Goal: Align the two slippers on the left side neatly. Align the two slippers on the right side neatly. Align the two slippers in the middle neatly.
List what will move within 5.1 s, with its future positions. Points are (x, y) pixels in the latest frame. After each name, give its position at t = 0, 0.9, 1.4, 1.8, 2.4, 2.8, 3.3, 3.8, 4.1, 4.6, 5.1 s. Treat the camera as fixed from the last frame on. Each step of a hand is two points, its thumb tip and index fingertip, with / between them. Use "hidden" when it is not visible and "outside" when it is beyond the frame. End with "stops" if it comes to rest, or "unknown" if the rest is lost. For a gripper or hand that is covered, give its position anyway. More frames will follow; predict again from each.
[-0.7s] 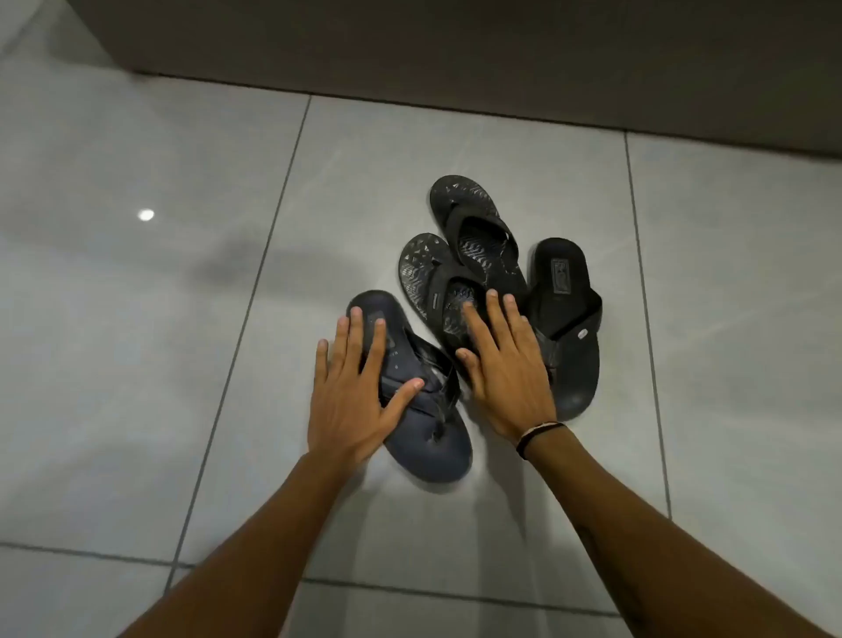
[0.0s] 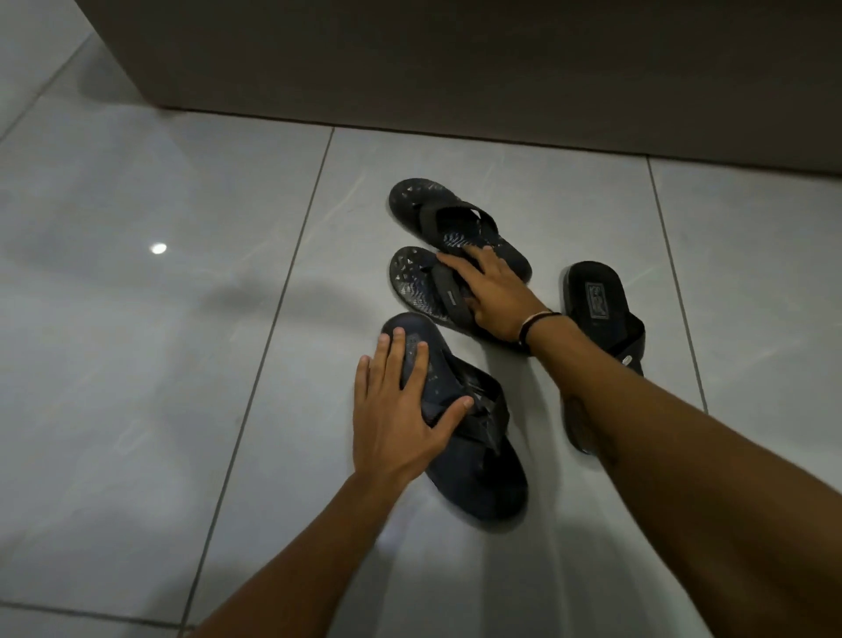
dark patterned flip-flop: (457, 229) (381, 260) (353, 269) (351, 278) (319, 325) (300, 350) stops
dark patterned flip-flop: (459, 299) (459, 310) (435, 281) (427, 284) (387, 313) (369, 352) stops
black slipper with silver stud: (457, 417) (463, 477) (504, 430) (525, 391) (527, 377) (527, 377) (527, 377) (527, 377) (553, 383) (581, 382) (576, 381)
black slipper with silver stud: (604, 342) (604, 342) (604, 342) (604, 342) (604, 342) (604, 342) (604, 342) (610, 356) (648, 384) (679, 404) (665, 394)
left hand: (455, 391)/(414, 339) (417, 286)/(413, 256) (396, 306)/(385, 256) (387, 292)/(368, 242) (327, 366)/(317, 310) (313, 390)/(296, 315) (323, 404)/(304, 326) (535, 436)/(517, 317) (573, 454)/(574, 337) (602, 450)/(602, 337) (521, 410)/(522, 283)
right hand: (469, 300)/(444, 257) (404, 428)/(423, 394) (473, 368)/(499, 350) (450, 301)/(473, 264) (367, 371)/(388, 299) (360, 415)/(370, 326) (369, 428)/(364, 324) (566, 344)/(601, 291) (624, 427)/(637, 347) (667, 458)/(669, 366) (548, 362)/(573, 269)

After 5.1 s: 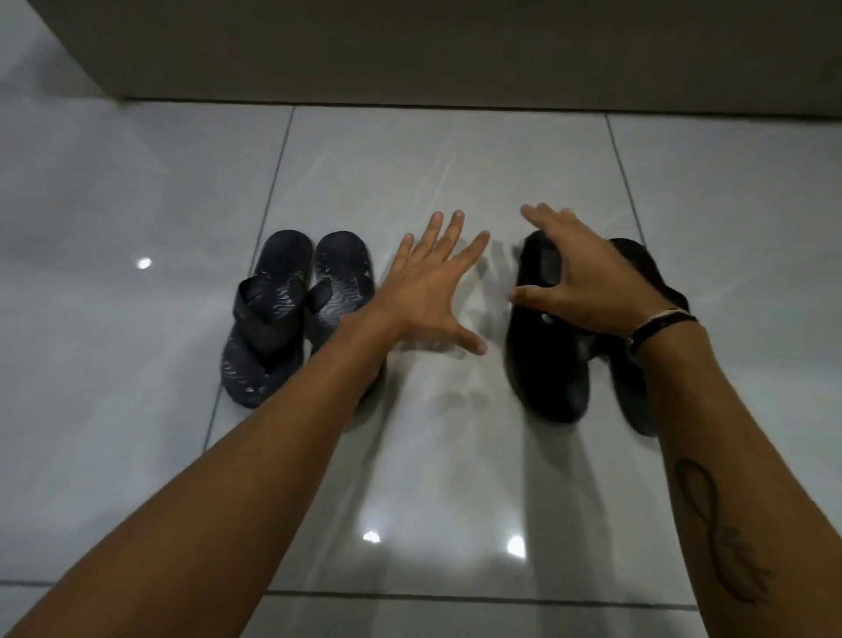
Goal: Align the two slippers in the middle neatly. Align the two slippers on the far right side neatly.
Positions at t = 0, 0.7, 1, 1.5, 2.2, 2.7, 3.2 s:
dark patterned flip-flop: (268, 317) (268, 319) (214, 329) (91, 348) (75, 359) hidden hidden
dark patterned flip-flop: (342, 309) (346, 322) (293, 335) (190, 348) (198, 341) (198, 341) hidden
black slipper with silver stud: (549, 329) (549, 329) (549, 329) (549, 329) (549, 329) (549, 329) (600, 334)
black slipper with silver stud: (642, 334) (642, 334) (642, 334) (642, 334) (642, 334) (642, 334) (692, 341)
left hand: (488, 350)/(482, 228) (293, 381)/(286, 264) (230, 395)/(233, 273) (110, 417)/(122, 291) (139, 354)/(144, 229) (526, 370)/(508, 255) (627, 396)/(603, 284)
right hand: (509, 298)/(528, 206) (340, 370)/(342, 269) (273, 387)/(286, 281) (159, 401)/(175, 291) (181, 355)/(225, 251) (583, 347)/(594, 268) (690, 386)/(681, 307)

